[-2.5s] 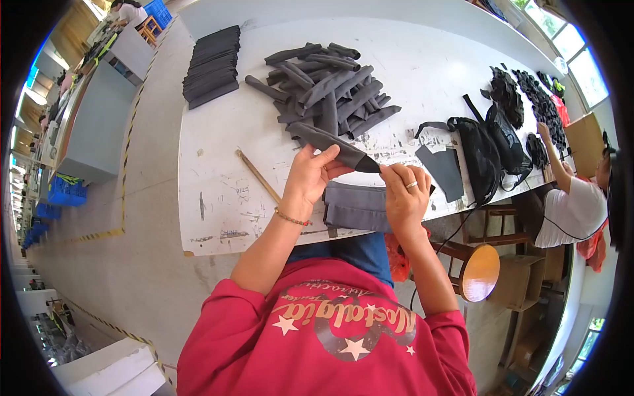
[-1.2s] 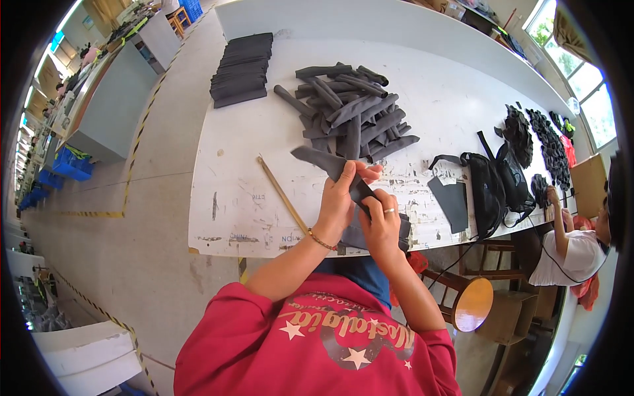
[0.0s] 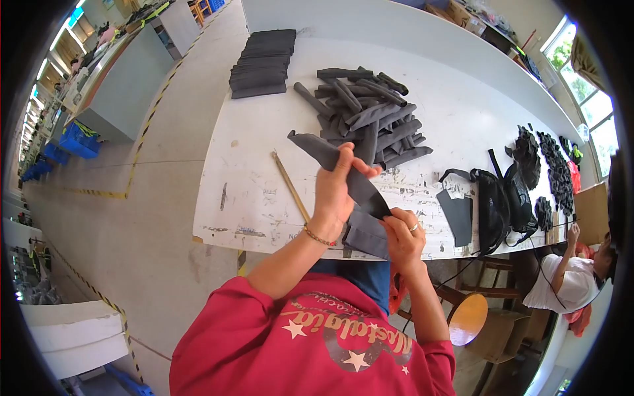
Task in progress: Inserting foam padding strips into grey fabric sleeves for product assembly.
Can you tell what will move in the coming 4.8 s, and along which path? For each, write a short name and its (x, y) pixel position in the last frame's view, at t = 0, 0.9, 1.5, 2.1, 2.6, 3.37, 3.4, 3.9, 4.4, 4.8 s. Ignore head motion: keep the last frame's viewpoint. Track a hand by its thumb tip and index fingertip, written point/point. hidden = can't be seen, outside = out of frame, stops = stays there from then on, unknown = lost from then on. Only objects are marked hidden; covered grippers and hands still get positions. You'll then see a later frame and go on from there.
grey fabric sleeve: (340, 168) (340, 179) (337, 168) (349, 171) (372, 203) (362, 204) (363, 204) (366, 210) (355, 193) (373, 208)
left hand: (343, 149)/(354, 147) (354, 175)/(371, 183) (342, 156)/(362, 154) (354, 164)/(372, 160) (376, 215)/(385, 221) (368, 222)/(375, 229) (368, 221)/(376, 228) (378, 220)/(388, 231) (345, 169)/(356, 167) (341, 177)/(343, 179)
right hand: (384, 221)/(387, 218) (377, 210)/(379, 209) (378, 193)/(385, 198) (387, 207)/(392, 201) (392, 193)/(389, 178) (436, 181)/(445, 174) (438, 180)/(446, 170) (434, 164)/(424, 166) (375, 219)/(374, 218) (403, 222)/(404, 219)

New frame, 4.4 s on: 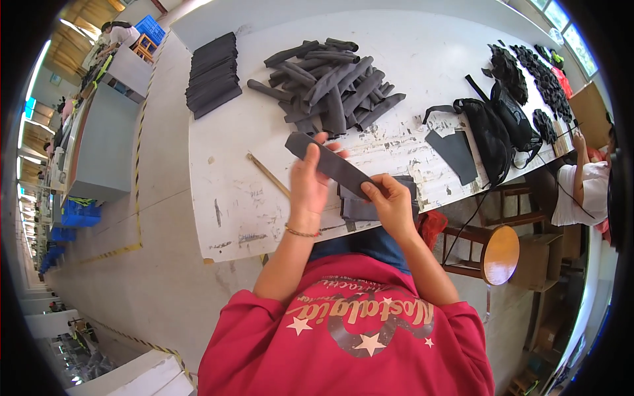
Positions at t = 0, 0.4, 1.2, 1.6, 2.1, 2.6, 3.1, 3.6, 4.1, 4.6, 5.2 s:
grey fabric sleeve: (333, 166) (357, 175) (373, 191) stops
grey fabric sleeve: (336, 111) (336, 111) (332, 113) (332, 120) (330, 117) (339, 117) (342, 123) (305, 107) (311, 127) (307, 133) (315, 138)
black foam strip: (447, 155) (447, 155) (447, 155) (442, 150) (438, 147) (415, 162) (408, 146) (357, 152) (353, 161) (353, 159) hidden
left hand: (311, 147)/(325, 140) (313, 156)/(317, 156) (331, 108)/(318, 111) (330, 115)/(330, 118) (334, 124)/(336, 113) (344, 117)/(346, 110) (352, 123)/(352, 117) (350, 115)/(363, 116) (353, 130)/(368, 131) (355, 135)/(371, 146) (325, 122)/(344, 119)
right hand: (363, 185)/(363, 185) (394, 178)/(395, 175) (444, 156)/(450, 149) (443, 158)/(442, 155) (438, 152)/(441, 146) (401, 181)/(415, 165) (400, 155)/(403, 143) (369, 170)/(378, 150) (365, 169)/(366, 159) (359, 177)/(361, 166) (371, 174)/(372, 168)

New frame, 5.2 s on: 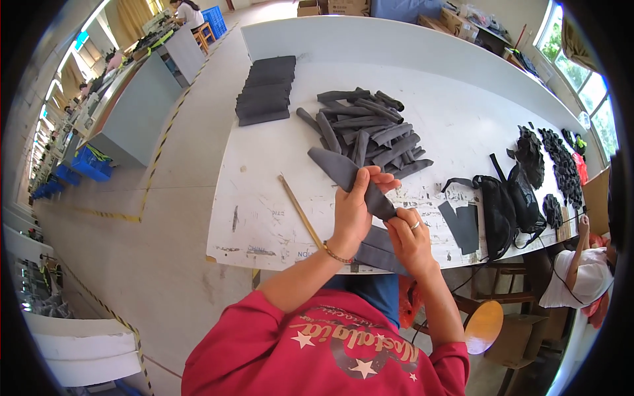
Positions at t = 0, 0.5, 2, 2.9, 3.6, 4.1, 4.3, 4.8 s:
grey fabric sleeve: (353, 181) (353, 182) (409, 241) (375, 233) (373, 230) (373, 231) (373, 230) (386, 235)
left hand: (365, 169)/(381, 171) (366, 179)/(382, 178) (338, 192)/(343, 193) (360, 234)/(354, 230) (363, 239)/(357, 235) (362, 237)/(363, 229) (358, 232)/(356, 218) (339, 167)/(338, 167)
right hand: (389, 225)/(392, 220) (388, 222)/(391, 217) (442, 246)/(440, 252) (390, 237)/(395, 229) (380, 239)/(386, 234) (380, 239)/(386, 234) (380, 239)/(385, 234) (412, 225)/(419, 218)

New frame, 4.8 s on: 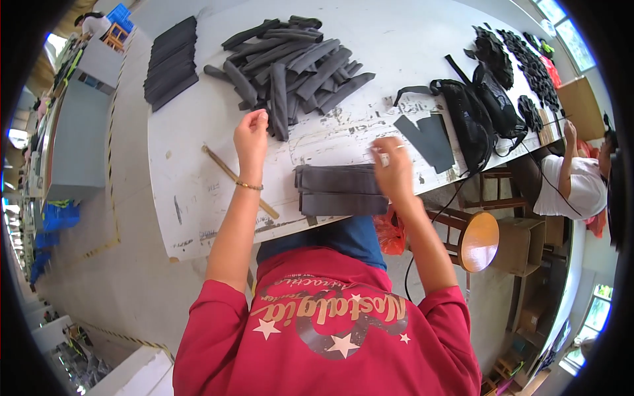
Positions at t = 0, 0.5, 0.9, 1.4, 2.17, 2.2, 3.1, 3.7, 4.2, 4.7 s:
grey fabric sleeve: (279, 102) (293, 92) (283, 131) (286, 119) (268, 122) (268, 123) (276, 138) (279, 139) (265, 137) (243, 133)
black foam strip: (415, 139) (410, 139) (409, 137) (340, 177) (348, 180) (348, 180) (334, 163) (350, 157) (339, 154) (300, 165)
left hand: (265, 113)/(266, 113) (287, 101)/(287, 103) (284, 134)/(288, 130) (292, 130)/(308, 121) (284, 143)/(285, 128) (283, 140)/(286, 127) (296, 138)/(303, 121) (290, 128)/(299, 125) (300, 136)/(305, 120) (287, 127)/(301, 124)
right hand: (369, 155)/(376, 144) (413, 149)/(413, 147) (403, 144)/(415, 139) (331, 186)/(331, 157) (343, 193)/(345, 163) (343, 193)/(345, 163) (329, 179)/(320, 148) (342, 164)/(339, 143) (332, 160)/(326, 135) (311, 172)/(316, 154)

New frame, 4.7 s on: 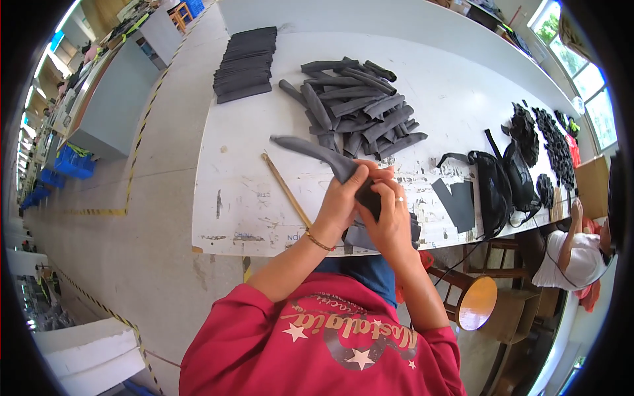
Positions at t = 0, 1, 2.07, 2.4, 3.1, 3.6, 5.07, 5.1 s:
grey fabric sleeve: (322, 155) (337, 169) (307, 155) (361, 174) (380, 240) (372, 238) stops
grey fabric sleeve: (316, 106) (316, 106) (316, 106) (316, 106) (316, 106) (316, 106) (328, 121) (327, 126)
left hand: (360, 163)/(370, 163) (353, 164)/(371, 159) (315, 146)/(334, 134) (315, 152)/(328, 144) (353, 226)/(347, 224) (362, 208)/(359, 202) (314, 116)/(316, 111) (315, 121)/(317, 115)
right hand: (365, 205)/(377, 192) (384, 209)/(392, 205) (413, 193)/(411, 194) (392, 191)/(398, 191) (403, 244)/(410, 246) (399, 221)/(401, 215) (441, 206)/(443, 202) (442, 207)/(442, 204)

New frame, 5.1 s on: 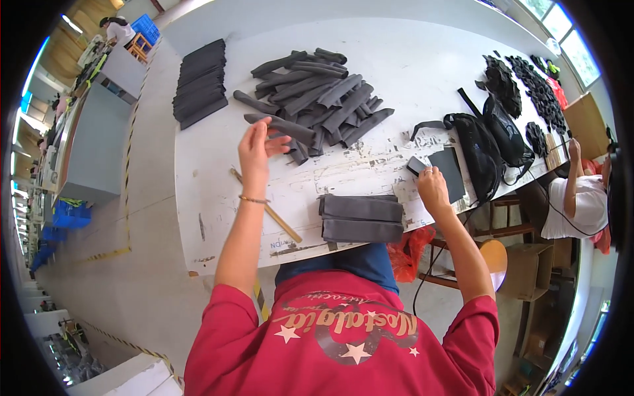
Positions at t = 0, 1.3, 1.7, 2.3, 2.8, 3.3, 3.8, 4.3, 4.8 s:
grey fabric sleeve: (281, 127) (320, 167) (288, 146) (287, 165) (269, 159) (287, 167) (296, 165) (298, 172) (291, 177)
black foam strip: (422, 171) (380, 201) (338, 193) (321, 188) (313, 190) (322, 192) hidden hidden hidden
left hand: (266, 126)/(269, 119) (329, 167)/(328, 158) (324, 161)/(337, 154) (310, 154)/(325, 155) (302, 155)/(322, 157) (311, 161)/(331, 161) (287, 134)/(299, 137) (298, 159)/(321, 156) (295, 168)/(319, 166)
right hand: (425, 179)/(425, 176) (362, 196)/(364, 183) (345, 206)/(353, 186) (330, 195)/(335, 181) (333, 199)/(334, 187) (341, 202)/(343, 190) (356, 208)/(357, 205) (351, 203)/(350, 200) (344, 201)/(342, 199)

